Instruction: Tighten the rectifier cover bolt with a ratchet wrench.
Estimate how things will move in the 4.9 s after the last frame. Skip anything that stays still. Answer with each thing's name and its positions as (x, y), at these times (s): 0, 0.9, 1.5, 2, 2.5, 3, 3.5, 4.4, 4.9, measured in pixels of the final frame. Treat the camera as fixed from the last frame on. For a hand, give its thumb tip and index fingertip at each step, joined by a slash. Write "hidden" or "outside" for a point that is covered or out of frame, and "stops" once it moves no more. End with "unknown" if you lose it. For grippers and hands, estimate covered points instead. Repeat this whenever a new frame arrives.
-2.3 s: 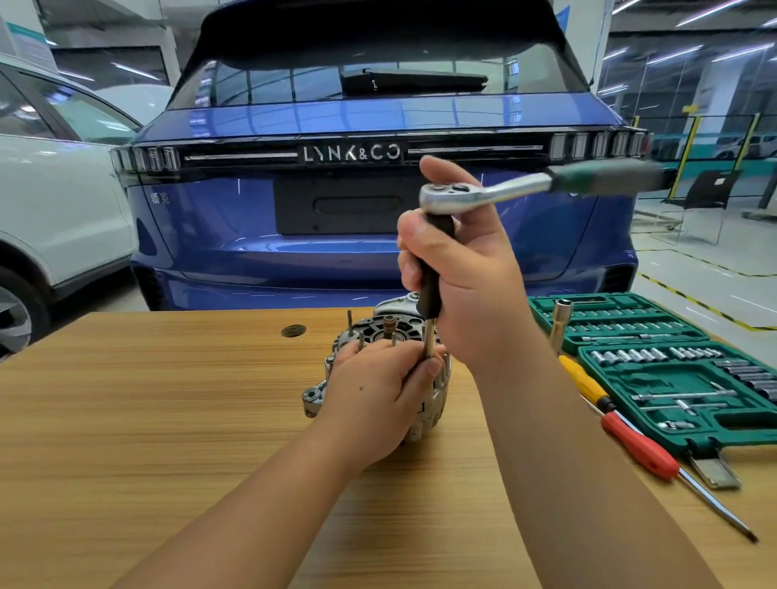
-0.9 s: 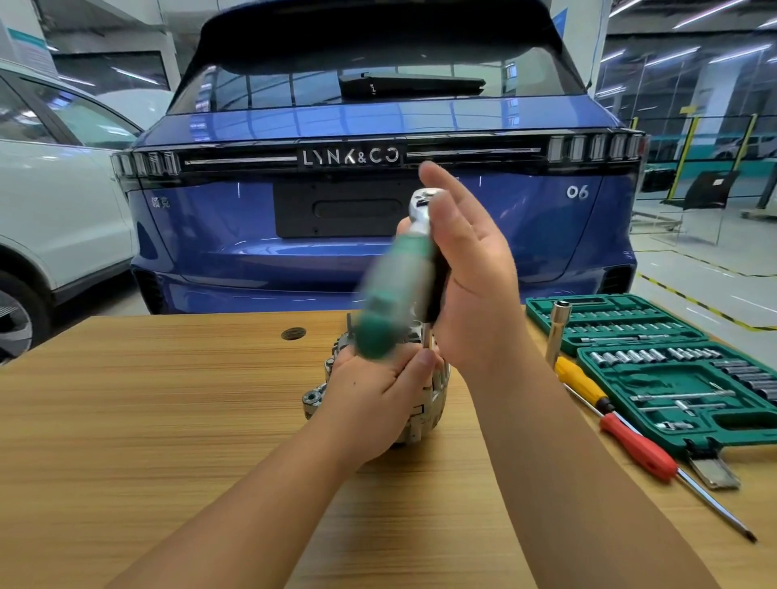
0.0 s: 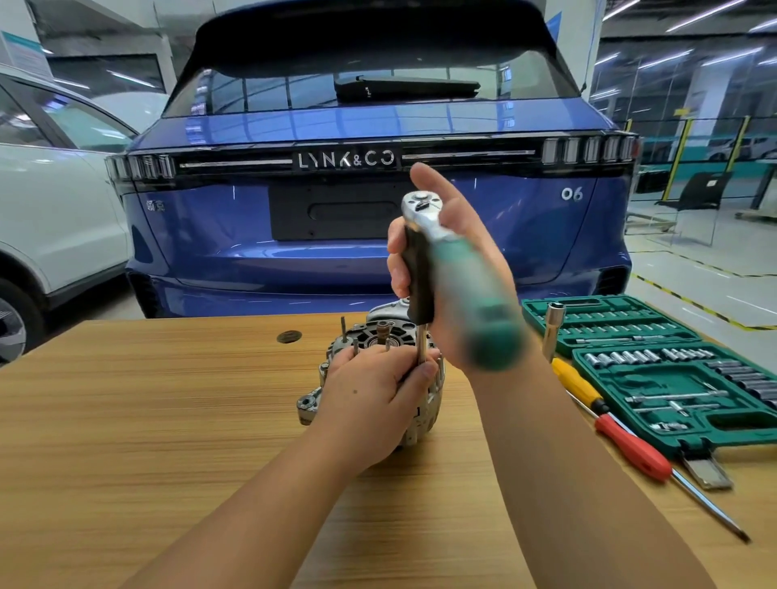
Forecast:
green-handled ratchet wrench with black extension: (443, 240) (484, 231) (425, 235) (432, 184) (440, 247) (459, 187) (518, 224) (497, 224) (464, 186)
left hand: (428, 353)/(433, 387) (428, 351)/(436, 376) (425, 353)/(426, 388) (428, 352)/(438, 370) (427, 355)/(429, 383) (426, 350)/(436, 372) (428, 356)/(433, 373) (424, 355)/(429, 388) (429, 356)/(440, 369)
right hand: (410, 195)/(402, 178) (458, 179)/(405, 176) (398, 230)/(405, 166) (415, 203)/(416, 218) (404, 239)/(402, 165) (412, 212)/(408, 205) (464, 217)/(423, 172) (408, 231)/(402, 177) (412, 208)/(414, 213)

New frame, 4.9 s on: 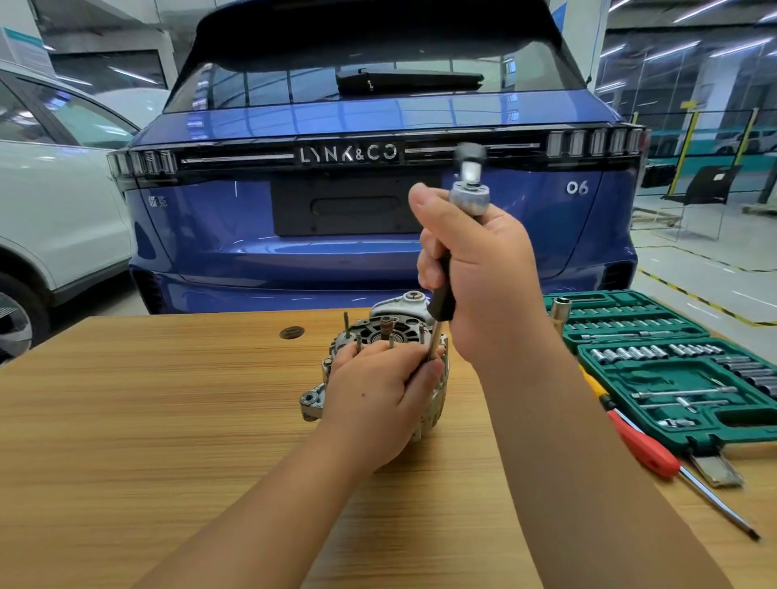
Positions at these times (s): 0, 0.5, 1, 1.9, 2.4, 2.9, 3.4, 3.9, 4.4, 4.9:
green-handled ratchet wrench with black extension: (470, 177) (479, 237) (506, 183) (466, 180) (474, 230) (497, 184) (464, 234) (470, 172) (440, 238) (486, 177)
left hand: (433, 352)/(444, 365) (432, 351)/(432, 386) (433, 351)/(443, 364) (435, 353)/(442, 369) (431, 346)/(432, 386) (433, 347)/(441, 366) (433, 347)/(431, 388) stops
right hand: (416, 200)/(418, 206) (399, 222)/(403, 156) (417, 206)/(418, 188) (421, 192)/(424, 217) (413, 225)/(407, 159) (425, 199)/(425, 205) (428, 219)/(407, 166) (400, 223)/(409, 200) (425, 190)/(392, 168) (390, 226)/(396, 178)

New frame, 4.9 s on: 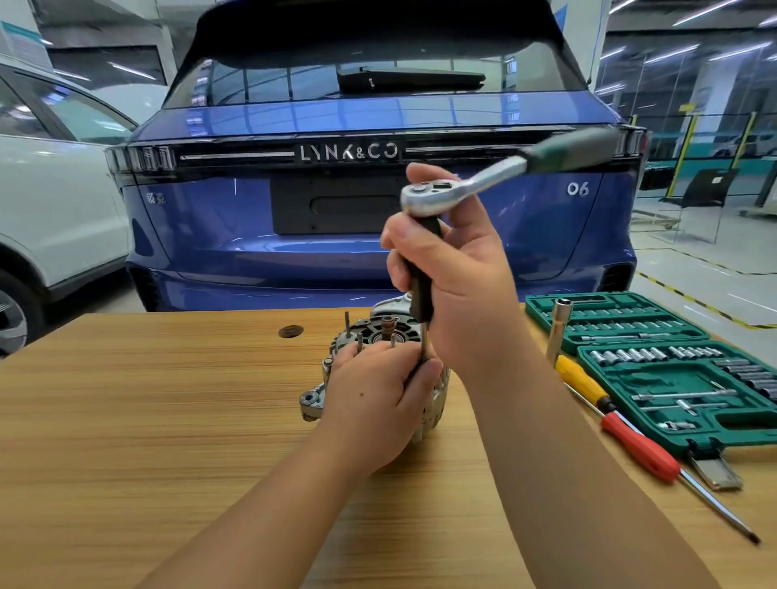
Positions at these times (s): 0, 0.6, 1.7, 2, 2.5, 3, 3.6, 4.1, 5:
green-handled ratchet wrench with black extension: (492, 176) (441, 243) (395, 199) (546, 210) (468, 229) (530, 211) (409, 209) (482, 218) (537, 211)
left hand: (429, 349)/(433, 383) (436, 353)/(428, 372) (435, 354)/(440, 377) (437, 350)/(445, 373) (437, 353)/(435, 386) (434, 353)/(434, 386) (435, 353)/(441, 379) stops
right hand: (393, 224)/(400, 177) (422, 194)/(402, 173) (424, 191)/(420, 203) (420, 208)/(436, 157) (449, 202)/(414, 165) (409, 213)/(426, 161) (435, 185)/(422, 191) (410, 214)/(427, 163) (412, 199)/(422, 179)

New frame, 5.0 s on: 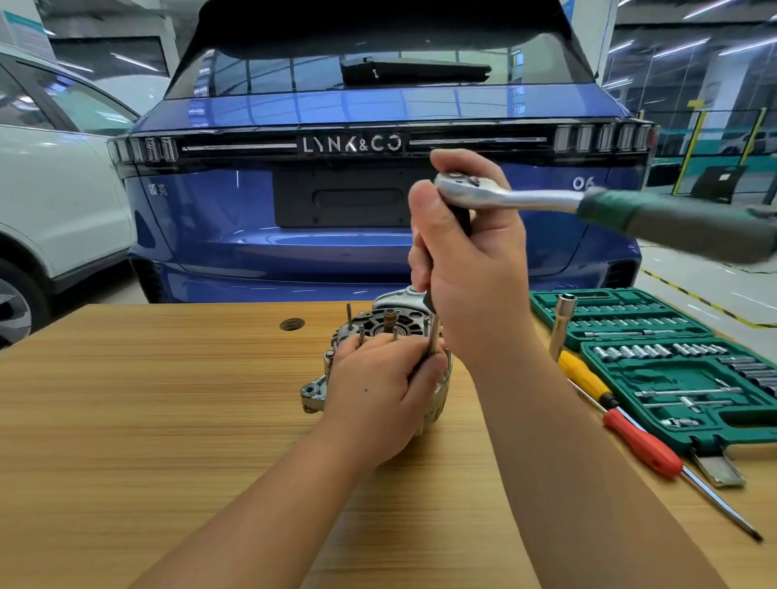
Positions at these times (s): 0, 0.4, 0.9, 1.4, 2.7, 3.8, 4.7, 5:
green-handled ratchet wrench with black extension: (544, 200) (528, 218) (558, 207) (545, 219) (566, 202) (500, 148) (367, 162) (398, 171)
silver metal alternator: (387, 362) (388, 361) (396, 362) (391, 362) (390, 373) (386, 375) (384, 384) (384, 383)
left hand: (437, 347)/(441, 372) (441, 352)/(437, 381) (414, 369)/(379, 293) (393, 401)/(368, 329) (415, 395)/(403, 367) (423, 343)/(427, 345) (429, 345)/(435, 350) (436, 337)/(434, 345)
right hand: (416, 187)/(427, 167) (420, 186)/(427, 162) (442, 174)/(452, 153) (420, 181)/(426, 160) (500, 138)/(425, 165) (417, 162)/(394, 171) (389, 165)/(408, 192) (378, 166)/(367, 177)

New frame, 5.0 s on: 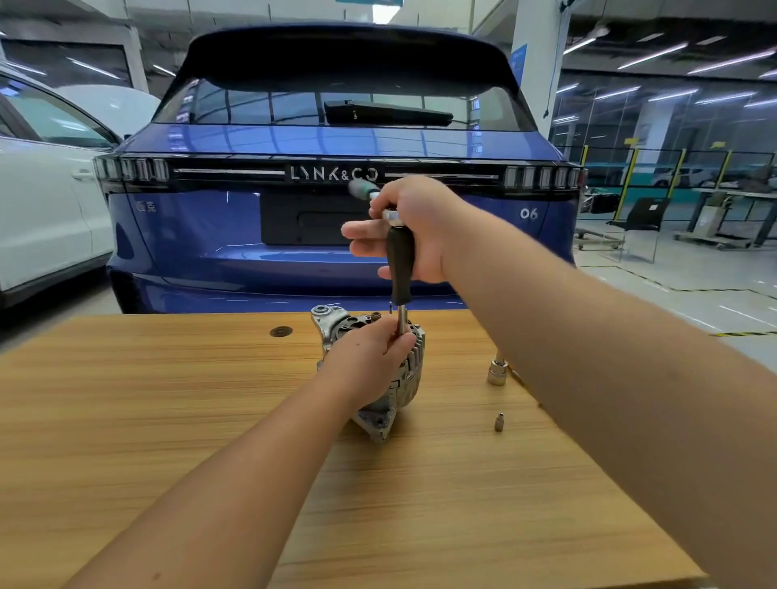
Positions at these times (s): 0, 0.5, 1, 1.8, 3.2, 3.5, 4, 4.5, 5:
green-handled ratchet wrench with black extension: (388, 213) (430, 222) (347, 216) (411, 216) (465, 212) (415, 224) (355, 204) (444, 209) (369, 227)
right hand: (375, 209)/(366, 215) (392, 197)/(379, 194) (359, 216)/(352, 201) (402, 203)/(388, 207) (410, 196)/(397, 201) (383, 211)/(370, 212) (363, 201)/(393, 229) (385, 197)/(382, 196) (374, 224)/(368, 210)

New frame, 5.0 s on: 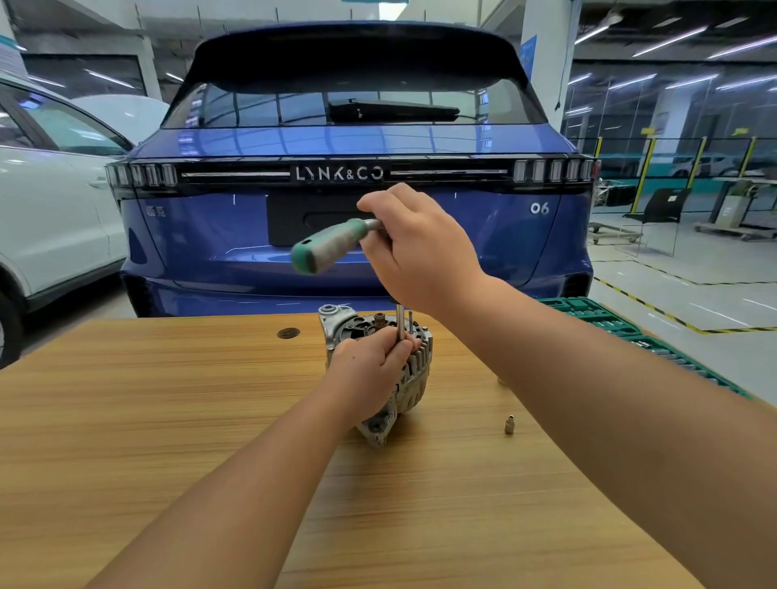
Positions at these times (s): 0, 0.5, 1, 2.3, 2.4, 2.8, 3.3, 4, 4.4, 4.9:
green-handled ratchet wrench with black extension: (368, 226) (372, 201) (444, 207) (474, 214) (467, 219) (388, 241) (346, 210) (448, 213) (366, 230) (383, 202)
right hand: (372, 223)/(366, 209) (386, 205)/(398, 220) (400, 196)/(385, 207) (414, 196)/(399, 202) (409, 193)/(395, 193) (390, 228)/(378, 220) (359, 206)/(382, 233) (402, 191)/(389, 189) (368, 234)/(361, 191) (394, 211)/(397, 228)

